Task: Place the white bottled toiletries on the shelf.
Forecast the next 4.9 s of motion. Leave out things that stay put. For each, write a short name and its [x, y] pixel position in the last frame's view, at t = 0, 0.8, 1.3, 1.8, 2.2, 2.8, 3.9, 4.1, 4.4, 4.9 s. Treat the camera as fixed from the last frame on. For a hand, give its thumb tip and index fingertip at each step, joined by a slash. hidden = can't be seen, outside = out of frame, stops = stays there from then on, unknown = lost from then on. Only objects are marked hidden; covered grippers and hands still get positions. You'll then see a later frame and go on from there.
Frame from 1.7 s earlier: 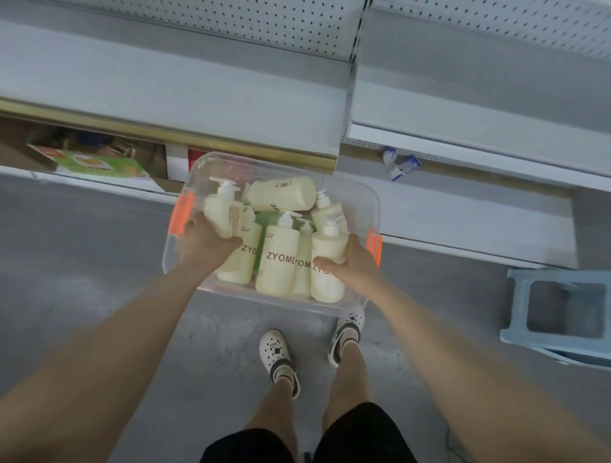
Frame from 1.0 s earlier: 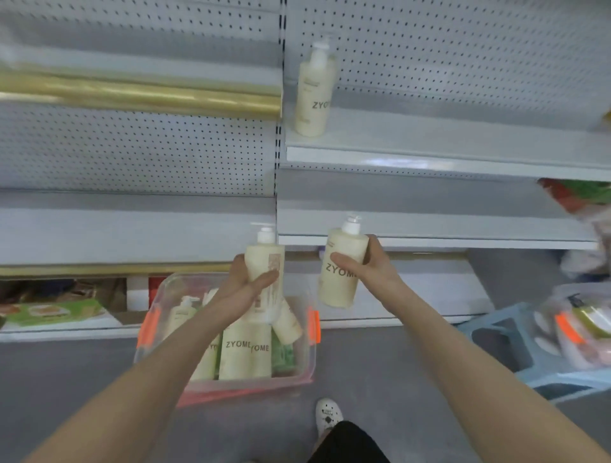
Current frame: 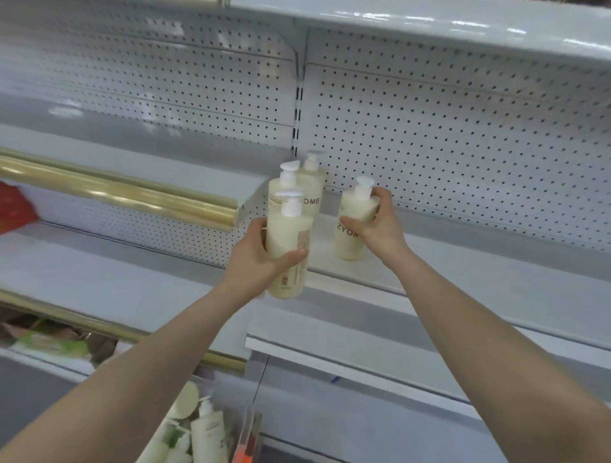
cream ZYOME pump bottle: [288, 250] [328, 228] [334, 226] [343, 224] [337, 215] stops
cream ZYOME pump bottle: [355, 222] [353, 199] [359, 183] stops
cream ZYOME pump bottle: outside outside outside outside outside outside outside [113, 455] [120, 453] [126, 452]
cream ZYOME pump bottle: [181, 399] [181, 399] [181, 399] [181, 399] [181, 399] [181, 399] [181, 399] [181, 399] [169, 396] [170, 394]
cream ZYOME pump bottle: [283, 189] [283, 189] [283, 189] [285, 208] stops
left hand: [306, 250]/[277, 222] [347, 233]/[318, 204] [310, 255]/[291, 226] [294, 242]/[263, 210] [294, 235]/[274, 214] [287, 246]/[274, 225] [108, 447]/[112, 415] outside/[93, 440] outside/[97, 446] outside/[100, 444]
right hand: [341, 218]/[367, 192] [355, 195]/[364, 174] [333, 202]/[350, 187] [329, 211]/[358, 181] [324, 203]/[351, 178] [334, 211]/[353, 191] [186, 440]/[200, 408] [170, 416]/[182, 387] [156, 408]/[167, 381] [156, 414]/[172, 379]

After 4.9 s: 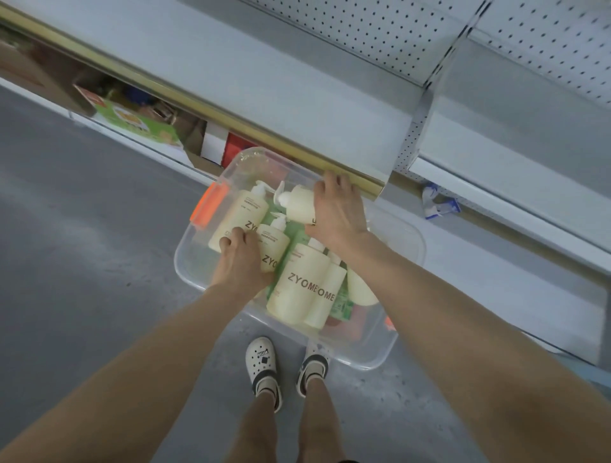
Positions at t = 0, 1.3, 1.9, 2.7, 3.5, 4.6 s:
cream ZYOME pump bottle: [269, 250] [541, 223] outside outside outside outside
cream ZYOME pump bottle: [307, 205] outside outside outside outside outside
left hand: [276, 275]/[253, 242] outside/[536, 170] outside outside outside outside
right hand: [310, 227]/[325, 192] outside outside outside outside outside

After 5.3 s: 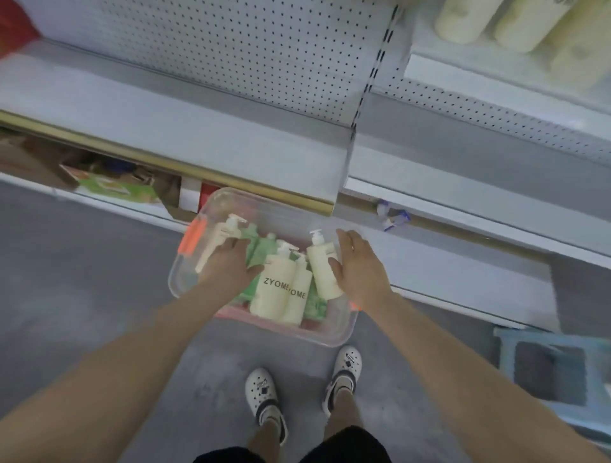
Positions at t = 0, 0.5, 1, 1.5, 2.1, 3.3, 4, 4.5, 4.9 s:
cream ZYOME pump bottle: [273, 285] [276, 279] [269, 279] [316, 262] [550, 166] outside outside outside outside
cream ZYOME pump bottle: [325, 268] [325, 267] [323, 275] [382, 275] outside outside outside outside outside
left hand: [261, 265]/[246, 240] [288, 290]/[264, 269] [283, 285]/[260, 268] [330, 274]/[319, 248] [584, 174]/[529, 134] outside outside outside outside
right hand: [333, 261]/[343, 234] [313, 267]/[330, 252] [310, 268]/[323, 253] [368, 251]/[383, 236] outside outside outside outside outside

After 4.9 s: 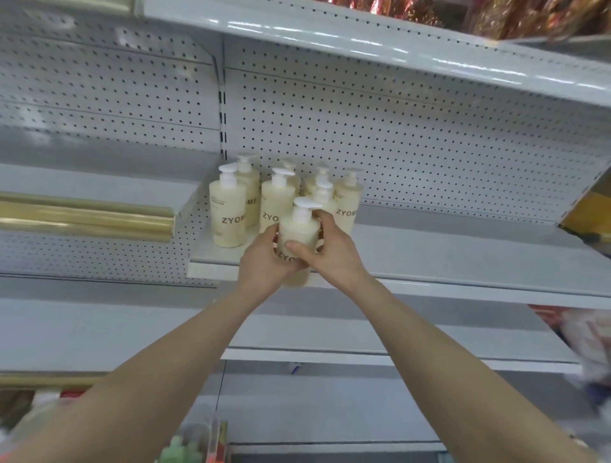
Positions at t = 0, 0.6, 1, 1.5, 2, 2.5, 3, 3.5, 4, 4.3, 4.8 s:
cream ZYOME pump bottle: [323, 202] [323, 202] [323, 202] [323, 202] [323, 202] [323, 202] [307, 185] [321, 196] [317, 188] stops
cream ZYOME pump bottle: [297, 244] [316, 251] [317, 232] [315, 218] [316, 216] [321, 217] [323, 213] [315, 217] stops
cream ZYOME pump bottle: [347, 202] [347, 202] [347, 202] [347, 202] [347, 202] [347, 202] [347, 202] [347, 202] [351, 202] [361, 212] [309, 240]
left hand: [314, 257]/[292, 229] [256, 256]/[229, 222] [245, 248]/[214, 217] [244, 246]/[214, 214] [242, 247]/[215, 218] [272, 228]/[261, 209] [333, 228]/[309, 204] [326, 232]/[299, 210] [326, 237]/[301, 215] [293, 246]/[277, 224] [237, 259]/[208, 228]
right hand: [288, 242]/[308, 215] [310, 243]/[327, 215] [310, 227]/[322, 204] [309, 213]/[324, 190] [314, 212]/[327, 191] [354, 176]/[349, 174] [306, 168]/[305, 161] [317, 167]/[317, 158] [341, 207]/[354, 184] [349, 212]/[367, 194] [299, 237]/[330, 209]

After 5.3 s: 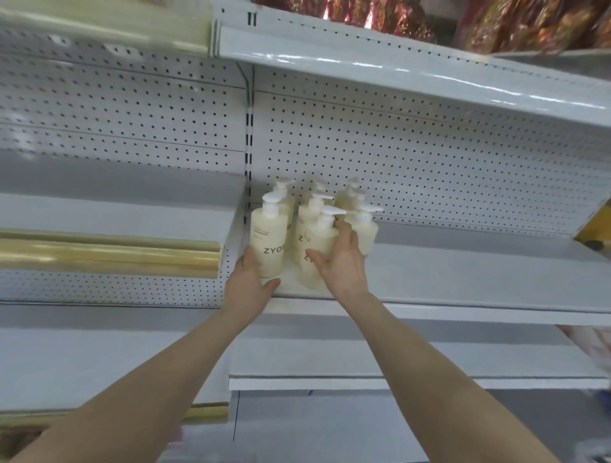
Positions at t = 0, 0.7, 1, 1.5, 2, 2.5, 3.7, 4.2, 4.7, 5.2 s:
cream ZYOME pump bottle: hidden hidden hidden outside outside outside [250, 392] [227, 352] [199, 331] [189, 326]
cream ZYOME pump bottle: hidden hidden outside outside outside outside [353, 351] [287, 273] [268, 261] [263, 245]
left hand: [278, 278]/[252, 244] [276, 290]/[255, 258] [259, 323]/[248, 285] outside/[131, 429] outside outside [272, 386]/[240, 325] [249, 355]/[210, 302] [225, 339]/[194, 287] [215, 339]/[187, 290]
right hand: [310, 251]/[335, 222] [315, 263]/[332, 219] [326, 299]/[337, 261] outside/[241, 435] outside outside [338, 344]/[367, 306] [274, 269]/[304, 230] [256, 265]/[288, 218] [260, 253]/[272, 203]

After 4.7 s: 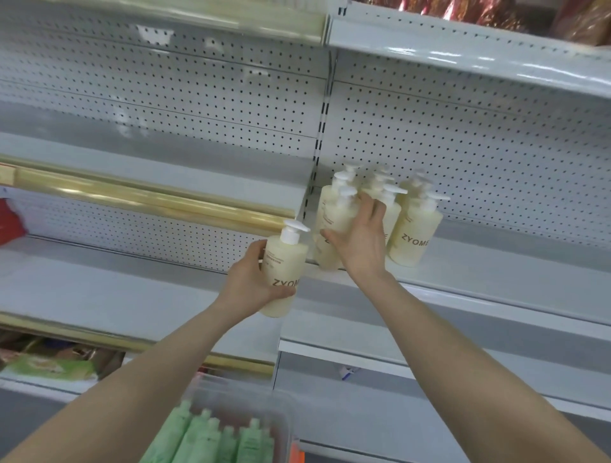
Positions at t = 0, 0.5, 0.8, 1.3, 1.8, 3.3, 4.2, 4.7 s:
cream ZYOME pump bottle: [283, 273] [272, 270] [270, 274] [309, 283] [451, 274] [444, 210] [463, 219] hidden
cream ZYOME pump bottle: [335, 232] [331, 219] [332, 217] stops
left hand: [296, 290]/[273, 244] [286, 289]/[266, 246] [285, 293]/[264, 250] [324, 300]/[304, 250] [444, 283]/[419, 243] [430, 237]/[423, 195] [380, 269]/[377, 235] [236, 386]/[231, 361]
right hand: [324, 234]/[358, 195] [327, 225]/[344, 182] [326, 223]/[345, 179] [382, 228]/[380, 216] [434, 255]/[433, 239] [441, 205]/[453, 177] [441, 277]/[447, 243] [298, 401]/[304, 371]

